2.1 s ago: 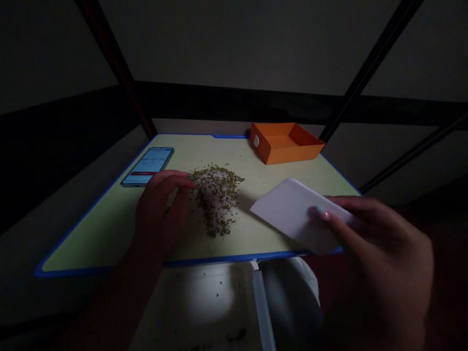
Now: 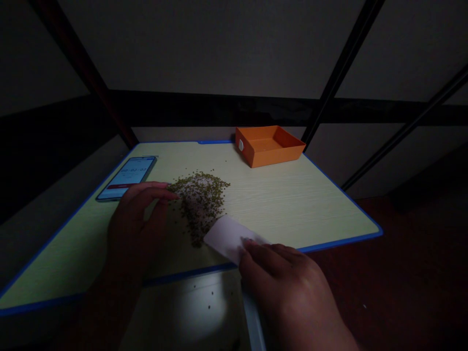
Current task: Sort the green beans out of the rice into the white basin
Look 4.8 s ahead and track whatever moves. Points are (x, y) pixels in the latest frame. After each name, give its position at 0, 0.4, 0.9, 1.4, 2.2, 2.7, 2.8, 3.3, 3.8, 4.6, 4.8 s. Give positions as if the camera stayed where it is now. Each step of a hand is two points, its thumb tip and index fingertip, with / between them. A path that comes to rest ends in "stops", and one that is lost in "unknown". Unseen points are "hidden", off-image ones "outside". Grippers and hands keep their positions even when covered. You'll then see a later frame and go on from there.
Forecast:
white folded paper: (233, 240) (236, 233) (243, 224) (232, 232) (234, 228) (239, 215) (243, 211) (241, 206) (232, 219) (210, 249) (215, 240)
right hand: (254, 260)/(237, 260) (262, 256)/(241, 251) (273, 244)/(254, 238) (256, 251)/(239, 247) (259, 249)/(241, 243) (258, 234)/(246, 231) (261, 228)/(250, 225) (258, 216)/(248, 214) (253, 228)/(241, 228) (238, 258)/(218, 258) (240, 250)/(228, 247)

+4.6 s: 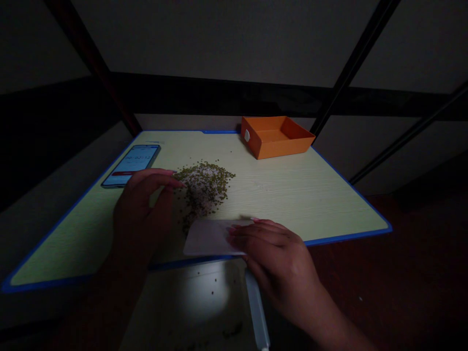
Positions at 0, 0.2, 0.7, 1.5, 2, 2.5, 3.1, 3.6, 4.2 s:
white folded paper: (216, 237) (221, 228) (266, 181) (286, 184) (324, 170) (284, 156) (258, 162) (227, 153) (219, 151)
right hand: (244, 247)/(224, 247) (246, 239)/(234, 236) (283, 174)/(271, 157) (302, 177)/(292, 170) (343, 160)/(347, 153) (293, 157)/(289, 157) (266, 168)/(263, 168) (239, 155)/(238, 155) (227, 155)/(227, 154)

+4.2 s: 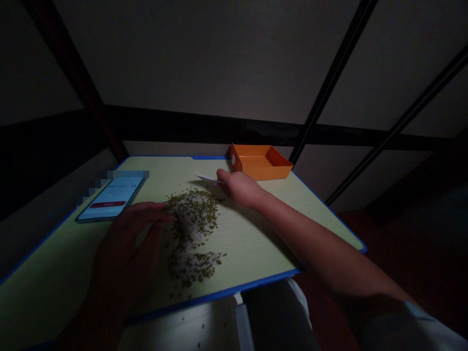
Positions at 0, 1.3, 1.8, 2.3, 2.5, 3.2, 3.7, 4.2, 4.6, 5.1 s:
white folded paper: (211, 180) (244, 179) (230, 186) (238, 168) (221, 161) (218, 193) (199, 208) (274, 191) (287, 217) (266, 211)
right hand: (219, 184)/(218, 183) (251, 177)/(242, 166) (235, 183)/(224, 174) (244, 168)/(240, 155) (230, 168)/(222, 157) (233, 197)/(225, 197) (216, 220)/(208, 213) (285, 182)/(280, 174) (298, 206)/(294, 199) (275, 201)/(271, 196)

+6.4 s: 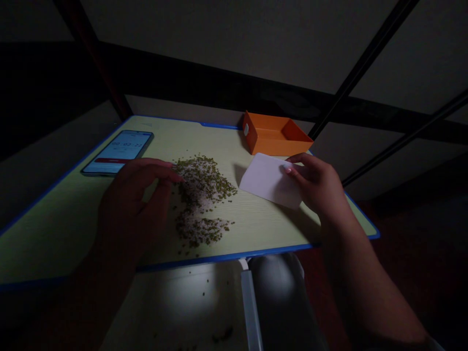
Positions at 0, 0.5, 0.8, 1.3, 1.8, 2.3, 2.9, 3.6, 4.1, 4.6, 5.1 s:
white folded paper: (271, 179) (263, 181) (262, 182) (256, 178) (261, 180) (264, 185) (262, 185) (256, 180) (251, 181) (253, 185) (262, 189)
left hand: (170, 179)/(179, 179) (171, 180)/(180, 181) (170, 179)/(180, 181) (170, 180)/(180, 180) (170, 179)/(180, 180) (171, 179)/(180, 180) (170, 179)/(179, 180) (171, 179)/(180, 180) (173, 180)/(181, 180) (171, 180)/(180, 179) (177, 176)/(189, 173)
right hand: (284, 168)/(283, 169) (274, 170)/(275, 170) (273, 169)/(274, 170) (266, 165)/(266, 164) (269, 167)/(270, 167) (271, 171)/(273, 170) (271, 172)/(272, 170) (266, 168)/(265, 166) (259, 166)/(256, 166) (260, 169)/(256, 169) (270, 173)/(268, 174)

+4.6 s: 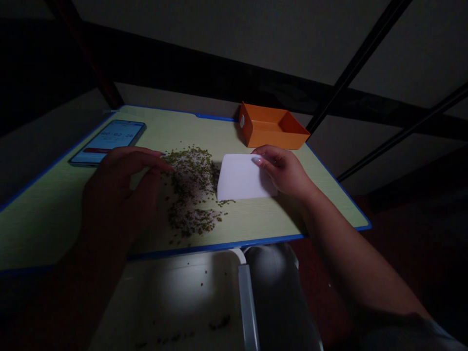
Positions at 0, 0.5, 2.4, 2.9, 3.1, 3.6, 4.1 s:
white folded paper: (246, 176) (256, 181) (262, 316) (275, 325) (279, 310) (259, 281) (257, 272)
left hand: (160, 170)/(169, 169) (166, 165)/(178, 163) (143, 132)/(140, 139) (166, 132)/(161, 135) (171, 133)/(171, 144) (164, 133)/(170, 140) (180, 152)/(174, 155)
right hand: (253, 160)/(250, 160) (264, 164)/(262, 166) (307, 284)/(304, 306) (312, 297)/(309, 316) (316, 285)/(314, 305) (291, 253)/(274, 259) (292, 256)/(273, 255)

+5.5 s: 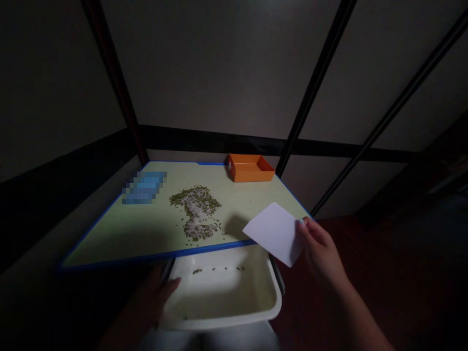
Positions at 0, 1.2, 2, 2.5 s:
white folded paper: (276, 232) (241, 197) (239, 200) (238, 205)
white plastic basin: (221, 287) (204, 291) (208, 285) (211, 292)
left hand: (176, 275)/(175, 264) (157, 305)/(150, 271) (234, 327)/(247, 290) (245, 339)/(253, 299)
right hand: (295, 222)/(297, 237) (249, 184)/(252, 193) (246, 188)/(249, 193) (243, 192)/(244, 194)

